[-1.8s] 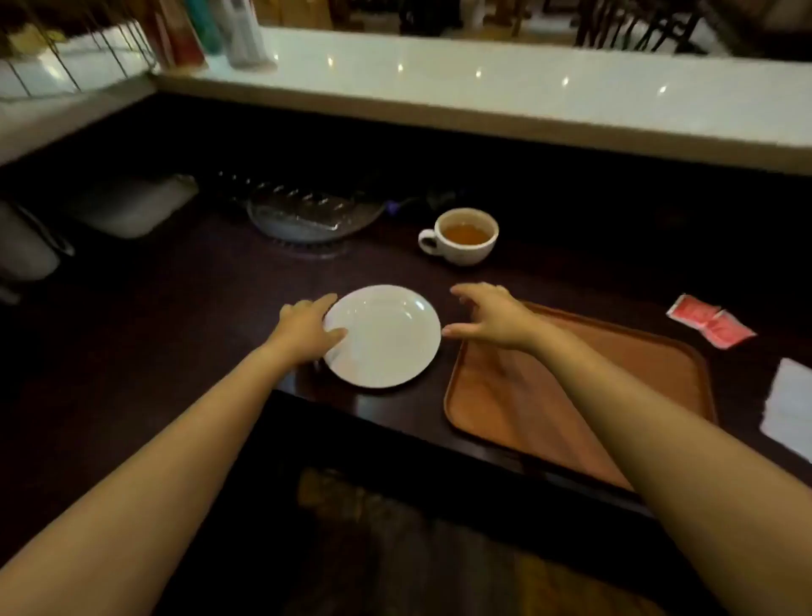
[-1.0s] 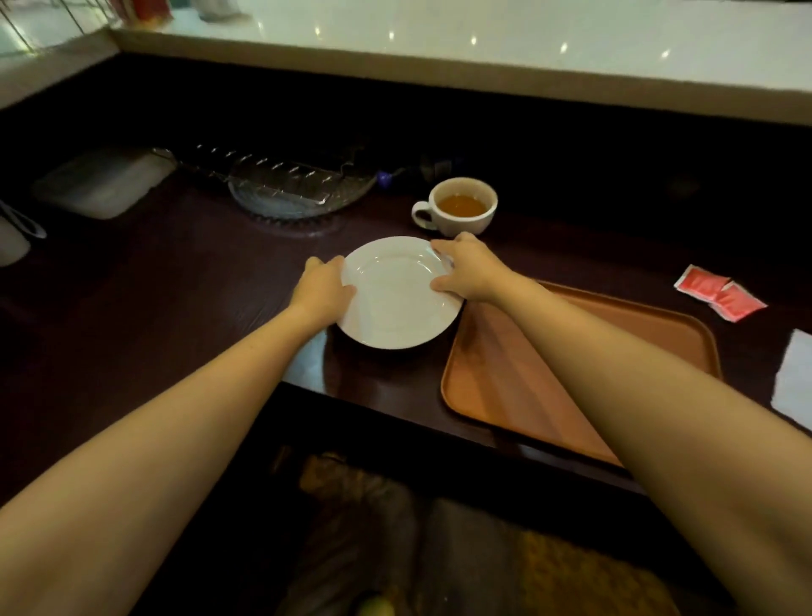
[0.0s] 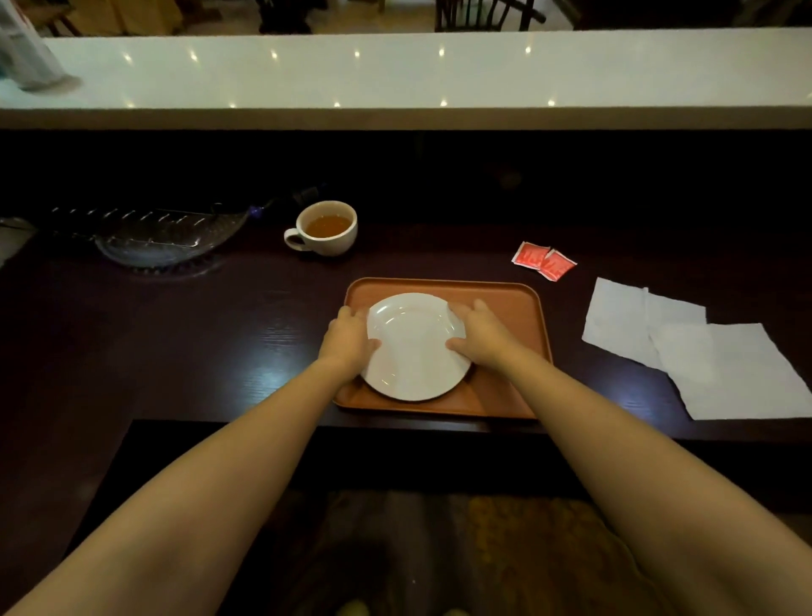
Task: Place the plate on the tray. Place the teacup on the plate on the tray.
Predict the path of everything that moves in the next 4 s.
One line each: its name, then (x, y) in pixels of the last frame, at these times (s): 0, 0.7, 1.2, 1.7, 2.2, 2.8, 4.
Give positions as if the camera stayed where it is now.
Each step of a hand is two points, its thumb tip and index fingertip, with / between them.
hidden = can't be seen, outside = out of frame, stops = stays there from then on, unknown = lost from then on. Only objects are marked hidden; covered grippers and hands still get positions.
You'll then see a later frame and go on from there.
white teacup: (327, 227) (327, 227) (328, 226) (340, 232) (397, 262) (412, 325) (422, 319)
left hand: (376, 339)/(365, 316) (325, 265)/(283, 228) (322, 255)/(309, 221) (334, 262)/(319, 225) (388, 297)/(366, 247) (412, 363)/(381, 309) (725, 315)/(714, 277)
right hand: (447, 341)/(451, 301) (373, 261)/(389, 219) (330, 253)/(352, 220) (341, 259)/(360, 224) (399, 295)/(422, 247) (419, 361)/(427, 300) (716, 334)/(726, 303)

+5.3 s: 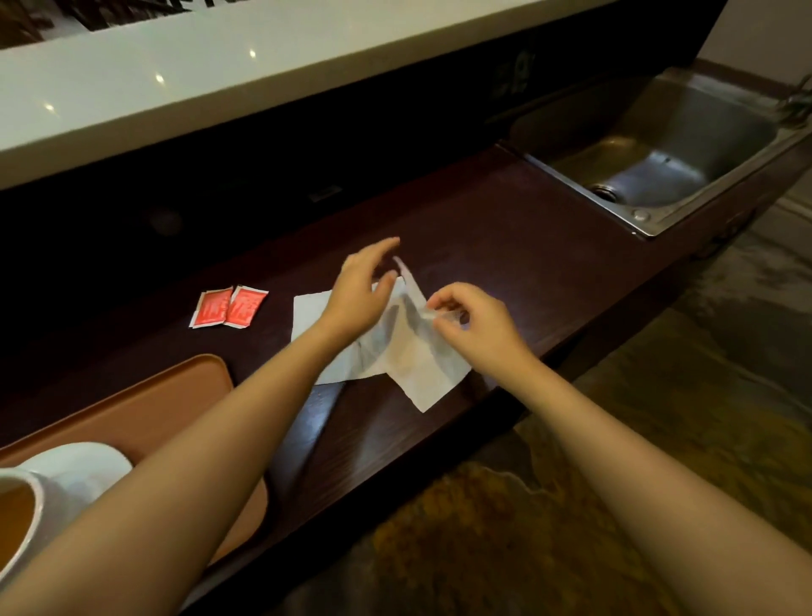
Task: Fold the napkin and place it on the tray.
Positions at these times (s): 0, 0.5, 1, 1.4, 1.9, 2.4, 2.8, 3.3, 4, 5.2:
white paper napkin: (422, 343) (417, 362) (429, 365) (430, 358) (368, 329) (278, 383) (134, 486) (111, 485) (124, 481) (124, 481)
white paper napkin: (340, 340) (340, 340) (340, 340) (340, 340) (340, 340) (340, 340) (340, 340) (340, 340) (362, 336) (323, 352)
left hand: (392, 272)/(394, 237) (414, 333)/(427, 309) (430, 329)/(443, 306) (431, 332)/(436, 320) (363, 309)/(362, 308) (289, 400)/(289, 378) (180, 490)/(149, 473) (183, 509)/(145, 478) (326, 368)/(328, 336) (259, 349)/(260, 314)
right hand: (437, 319)/(426, 311) (431, 359)/(434, 323) (457, 362)/(469, 348) (451, 327)/(449, 316) (417, 296)/(416, 302) (336, 317)/(340, 336) (205, 389)/(205, 390) (188, 373)/(191, 369) (385, 316)/(401, 301) (336, 311)/(333, 300)

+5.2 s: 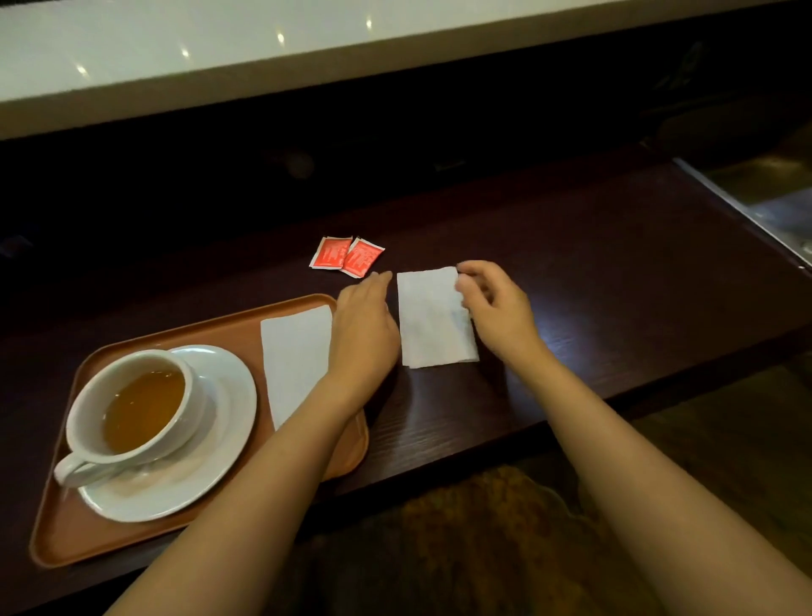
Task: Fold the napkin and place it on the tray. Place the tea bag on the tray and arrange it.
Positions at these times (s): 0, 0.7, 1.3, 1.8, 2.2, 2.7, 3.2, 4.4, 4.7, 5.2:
white paper napkin: (435, 318) (440, 316) (392, 291) (292, 367) stops
red tea bag packets: (346, 257) (346, 257) (346, 257) (346, 257) (346, 257) (346, 257) (358, 250) (403, 274) (408, 295) (325, 378)
left hand: (382, 300)/(387, 267) (415, 302)/(425, 243) (375, 311)/(376, 307) (281, 390)/(265, 367) (279, 397)/(260, 377) (284, 310)/(269, 291) (364, 253)/(344, 241) (392, 256)/(397, 252) (404, 315)/(407, 266) (329, 401)/(318, 338)
right hand: (461, 280)/(457, 269) (456, 308)/(453, 292) (426, 267)/(426, 267) (298, 320)/(296, 308) (293, 322)/(287, 308) (344, 288)/(344, 251) (368, 272)/(366, 245) (407, 290)/(400, 254) (407, 320)/(405, 276) (341, 396)/(323, 353)

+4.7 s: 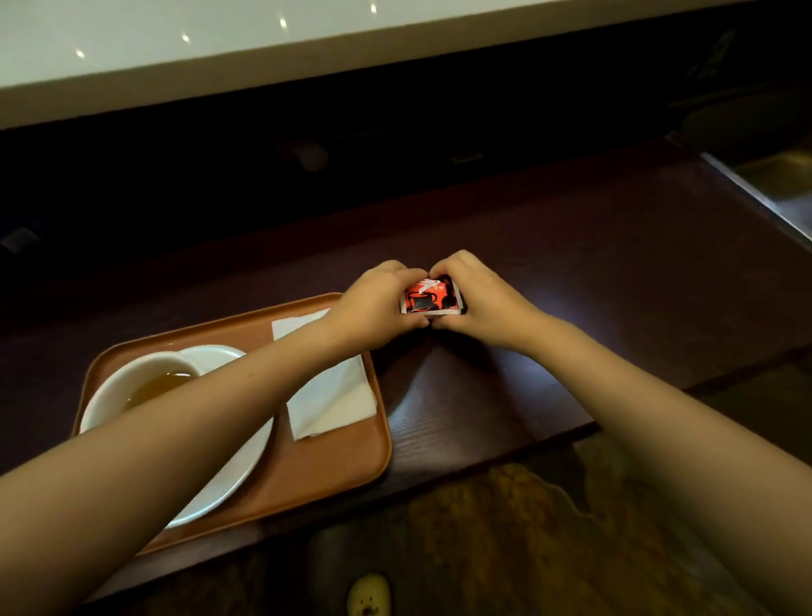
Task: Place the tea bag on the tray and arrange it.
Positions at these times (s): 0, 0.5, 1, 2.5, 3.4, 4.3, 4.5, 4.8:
white plate: (216, 457) (216, 457) (216, 457) (188, 445) (164, 439) (173, 438) stops
white teacup: (143, 394) (143, 394) (143, 394) (172, 406) (150, 401) stops
white paper napkin: (326, 381) (326, 381) (326, 381) (326, 381) (326, 381) (315, 351) (314, 353) (315, 363)
red tea bag packets: (431, 296) (348, 383) (346, 447) (345, 453) (345, 453) (350, 452) (350, 453) (340, 457)
left hand: (428, 317)/(430, 265) (353, 407)/(341, 341) (355, 469)/(335, 407) (83, 486)/(54, 429) (33, 487)/(23, 426) (341, 452)/(353, 401) (345, 446)/(355, 400) (328, 453)/(331, 406)
right hand: (431, 322)/(428, 276) (365, 403)/(346, 357) (348, 473)/(337, 414) (238, 434)/(257, 376) (238, 434)/(249, 389) (331, 368)/(316, 337) (333, 371)/(315, 342) (332, 377)/(318, 341)

